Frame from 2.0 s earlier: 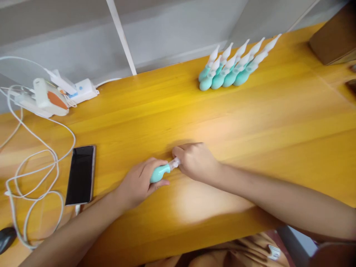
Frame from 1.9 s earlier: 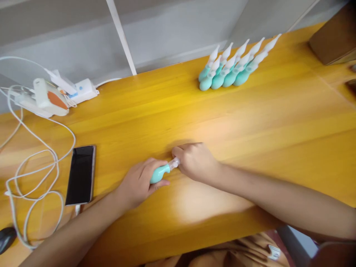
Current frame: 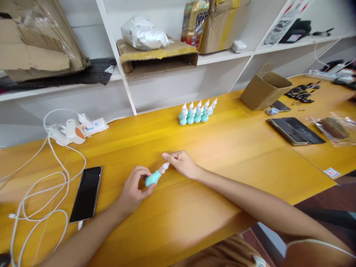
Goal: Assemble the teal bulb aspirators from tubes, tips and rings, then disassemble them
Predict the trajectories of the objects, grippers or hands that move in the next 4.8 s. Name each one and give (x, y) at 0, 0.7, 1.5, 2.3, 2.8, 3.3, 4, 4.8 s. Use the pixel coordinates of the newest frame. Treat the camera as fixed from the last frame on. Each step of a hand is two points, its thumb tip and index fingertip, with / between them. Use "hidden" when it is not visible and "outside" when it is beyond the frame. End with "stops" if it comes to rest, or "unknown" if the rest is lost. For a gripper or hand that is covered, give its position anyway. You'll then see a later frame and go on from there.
teal aspirator bulb: (152, 179) (225, 102) (217, 114) (212, 116) (210, 116) (210, 116) (210, 116) (211, 100)
clear aspirator tube: (164, 168) (244, 90) (222, 107) (217, 109) (213, 110) (213, 110) (214, 109) (223, 93)
white aspirator tip: hidden hidden hidden hidden hidden (216, 106) (224, 95) (237, 79)
left hand: (154, 183)/(151, 177) (152, 180)/(153, 189) (151, 181)/(155, 183) (153, 180)/(154, 180) (148, 176)/(154, 183) (150, 180)/(154, 185) (151, 182)/(156, 186) (151, 180)/(155, 181)
right hand: (162, 152)/(175, 166) (245, 73)/(261, 95) (217, 98)/(230, 106) (218, 99)/(223, 104) (217, 91)/(207, 90) unknown

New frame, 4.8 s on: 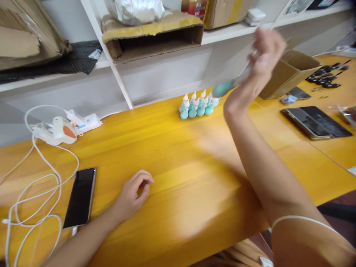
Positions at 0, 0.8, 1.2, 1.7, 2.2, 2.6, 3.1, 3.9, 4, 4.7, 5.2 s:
teal aspirator bulb: (222, 89) (141, 180) (141, 179) (144, 179) (147, 183) (136, 186) (138, 186) (138, 189) (138, 189) (138, 188) (144, 188)
clear aspirator tube: (242, 76) (149, 178) (150, 176) (151, 177) (154, 179) (145, 190) (147, 191) (147, 195) (147, 195) (147, 195) (153, 192)
white aspirator tip: (254, 58) (155, 178) (155, 176) (156, 176) (160, 176) (155, 175) (155, 181) (156, 182) (156, 182) (156, 182) (159, 171)
left hand: (147, 183)/(151, 184) (148, 178)/(148, 179) (149, 178)/(147, 176) (148, 180)/(149, 175) (153, 187)/(150, 180) (153, 184)/(144, 180) (151, 183)/(146, 182) (152, 184)/(147, 183) (152, 185)/(148, 183) (153, 185)/(149, 184) (154, 185)/(151, 183)
right hand: (227, 67)/(198, 64) (146, 172)/(139, 170) (150, 168)/(143, 166) (150, 168)/(147, 170) (151, 171)/(147, 175) (149, 166)/(144, 171) (147, 172)/(144, 176) (148, 173)/(144, 176) (148, 173)/(144, 176) (148, 172)/(144, 175) (153, 163)/(150, 161)

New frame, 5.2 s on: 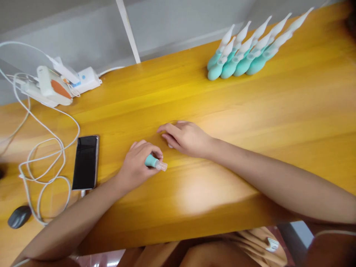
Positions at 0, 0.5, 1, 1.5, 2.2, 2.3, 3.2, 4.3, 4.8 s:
teal aspirator bulb: (151, 161) (151, 161) (152, 161) (152, 161) (146, 153) (149, 158) (145, 140) (149, 136) (149, 137)
clear aspirator tube: (161, 166) (162, 165) (163, 165) (162, 165) (160, 147) (166, 156) (180, 130) (175, 130) (174, 130)
white aspirator tip: (170, 145) (172, 149) (175, 152) (169, 146) (163, 134) stops
left hand: (163, 159)/(159, 158) (164, 162)/(160, 157) (161, 163)/(162, 156) (158, 164)/(162, 156) (156, 155)/(152, 147) (160, 162)/(155, 150) (151, 143)/(146, 137) (150, 143)/(149, 129) (148, 142)/(144, 131)
right hand: (163, 135)/(159, 132) (160, 147)/(155, 140) (179, 151)/(165, 146) (174, 148)/(169, 149) (168, 144)/(185, 145) (156, 163)/(179, 158) (170, 128)/(186, 131) (173, 135)/(184, 128) unknown

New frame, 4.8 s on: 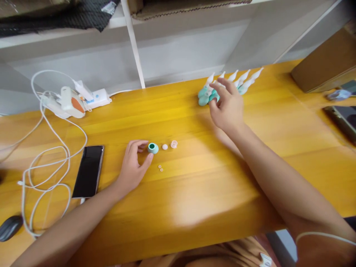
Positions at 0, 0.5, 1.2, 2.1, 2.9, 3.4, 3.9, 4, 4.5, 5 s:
teal aspirator bulb: (204, 100) (195, 110) (151, 173) (154, 177) (148, 179) (143, 177) (155, 181) (157, 182) (154, 176) (153, 182)
clear aspirator tube: (209, 92) (203, 99) (157, 168) (162, 175) (158, 178) (151, 176) (164, 181) (165, 181) (164, 176) (163, 184)
white aspirator tip: (211, 88) (209, 88) (164, 164) (170, 175) (176, 153) (164, 179) (188, 144) (189, 137) (182, 143) (182, 143)
left hand: (150, 153)/(148, 143) (147, 169)/(146, 163) (156, 173)/(160, 166) (163, 179)/(162, 173) (163, 177)/(161, 175) (167, 184)/(161, 177) (165, 178)/(165, 177) (166, 179)/(164, 176) (165, 179)/(165, 168) (166, 191)/(165, 166)

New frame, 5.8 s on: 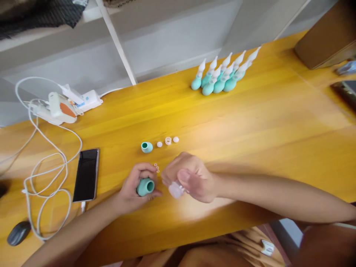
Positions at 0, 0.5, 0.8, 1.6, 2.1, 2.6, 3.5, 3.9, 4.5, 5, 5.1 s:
teal aspirator bulb: (145, 187) (122, 152) (132, 159) (132, 151) stops
clear aspirator tube: (177, 189) (183, 144) (185, 134) stops
teal aspirator bulb: (208, 89) (208, 89) (208, 89) (208, 89) (208, 89) (207, 89) (145, 176) (147, 174) (151, 176) (157, 171) (158, 171)
clear aspirator tube: (214, 79) (214, 79) (214, 79) (214, 79) (214, 79) (215, 78) (151, 170) (153, 172) (155, 177) (162, 169) (162, 170)
white aspirator tip: (217, 72) (217, 72) (217, 72) (217, 72) (217, 72) (202, 94) (153, 165) (157, 170) (159, 178) (165, 164) (164, 162)
left hand: (163, 201)/(156, 176) (129, 154)/(118, 145) (140, 161)/(128, 150) (135, 156)/(131, 144) (137, 155)/(132, 144) (139, 155)/(134, 140) (150, 188)/(142, 164) (154, 178)/(156, 167) (155, 183)/(158, 174) (158, 173)/(160, 169) (158, 172)/(159, 168)
right hand: (171, 178)/(186, 189) (184, 134)/(195, 136) (180, 139)/(190, 139) (216, 114)/(220, 120) (235, 78)/(234, 77) (216, 75)/(216, 70) (152, 163)/(160, 162) (153, 172)/(166, 170) (157, 176)/(167, 179) (162, 163)/(171, 160) (162, 162)/(172, 158)

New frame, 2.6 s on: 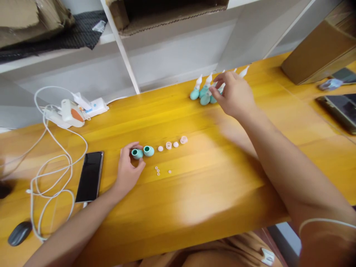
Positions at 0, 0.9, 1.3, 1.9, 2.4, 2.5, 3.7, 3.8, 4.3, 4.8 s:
teal aspirator bulb: (205, 99) (147, 176) (149, 176) (153, 178) (158, 174) (158, 174) (142, 178) (154, 185) (155, 180) (153, 177)
clear aspirator tube: (211, 90) (153, 170) (155, 173) (157, 179) (163, 172) (163, 173) (148, 175) (161, 187) (163, 180) (164, 174)
white aspirator tip: (200, 104) (156, 164) (159, 170) (161, 178) (166, 166) (165, 164) (162, 177) (165, 176) (178, 156) (189, 140)
left hand: (141, 158)/(138, 143) (152, 187)/(146, 165) (156, 179)/(157, 168) (156, 183)/(159, 175) (159, 175)/(161, 171) (159, 174)/(160, 170) (158, 178)/(155, 179) (162, 182)/(159, 181) (158, 180)/(161, 178) (156, 179)/(160, 170)
right hand: (212, 88)/(212, 84) (155, 163)/(162, 162) (155, 172)/(167, 172) (159, 175)/(168, 180) (163, 165)/(171, 163) (163, 164)/(172, 162) (159, 176)/(173, 180) (164, 175)/(181, 176) (193, 137)/(206, 139) (190, 150)/(207, 142)

